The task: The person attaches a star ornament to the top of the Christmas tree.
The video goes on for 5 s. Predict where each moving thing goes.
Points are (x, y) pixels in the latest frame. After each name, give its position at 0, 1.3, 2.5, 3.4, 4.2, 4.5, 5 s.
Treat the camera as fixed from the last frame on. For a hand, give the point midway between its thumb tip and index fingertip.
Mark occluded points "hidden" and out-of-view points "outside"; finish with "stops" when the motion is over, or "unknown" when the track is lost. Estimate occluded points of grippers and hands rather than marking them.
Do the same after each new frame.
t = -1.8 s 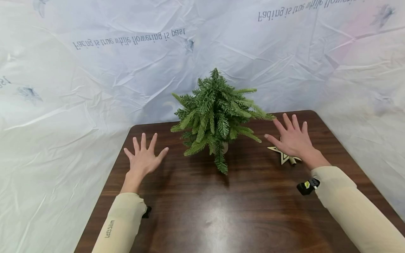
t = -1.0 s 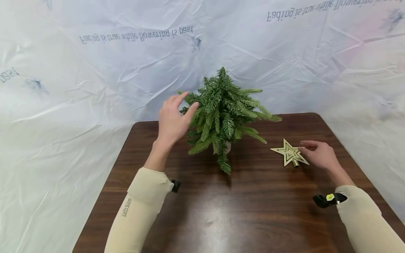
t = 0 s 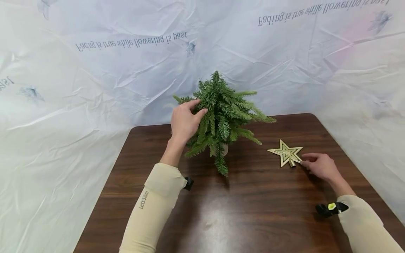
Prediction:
gold star tree topper: (287, 153) (289, 149) (297, 121) (298, 99) (292, 89) (290, 86) (286, 82)
right hand: (305, 160) (303, 158) (309, 133) (311, 111) (305, 102) (303, 99) (299, 94)

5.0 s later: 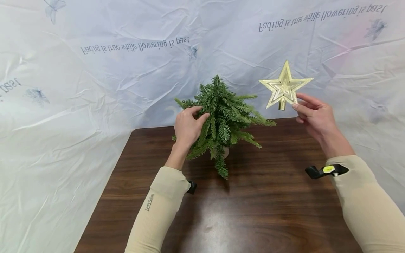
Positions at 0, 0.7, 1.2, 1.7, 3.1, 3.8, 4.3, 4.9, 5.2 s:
gold star tree topper: (285, 87) (280, 81) (276, 77) (269, 73) (251, 62) (243, 57) (237, 52) (231, 50) (227, 48)
right hand: (297, 98) (291, 93) (287, 90) (281, 86) (263, 75) (255, 70) (250, 65) (243, 63) (239, 61)

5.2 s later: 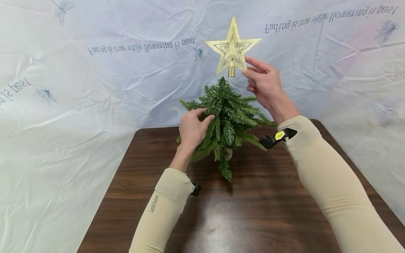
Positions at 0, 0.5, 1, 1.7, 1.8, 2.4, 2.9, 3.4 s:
gold star tree topper: (233, 49) (225, 48) (224, 50) (220, 55) (220, 55) (221, 59) (220, 63) (221, 64)
right hand: (245, 62) (237, 62) (235, 62) (233, 66) (233, 67) (233, 72) (233, 76) (234, 78)

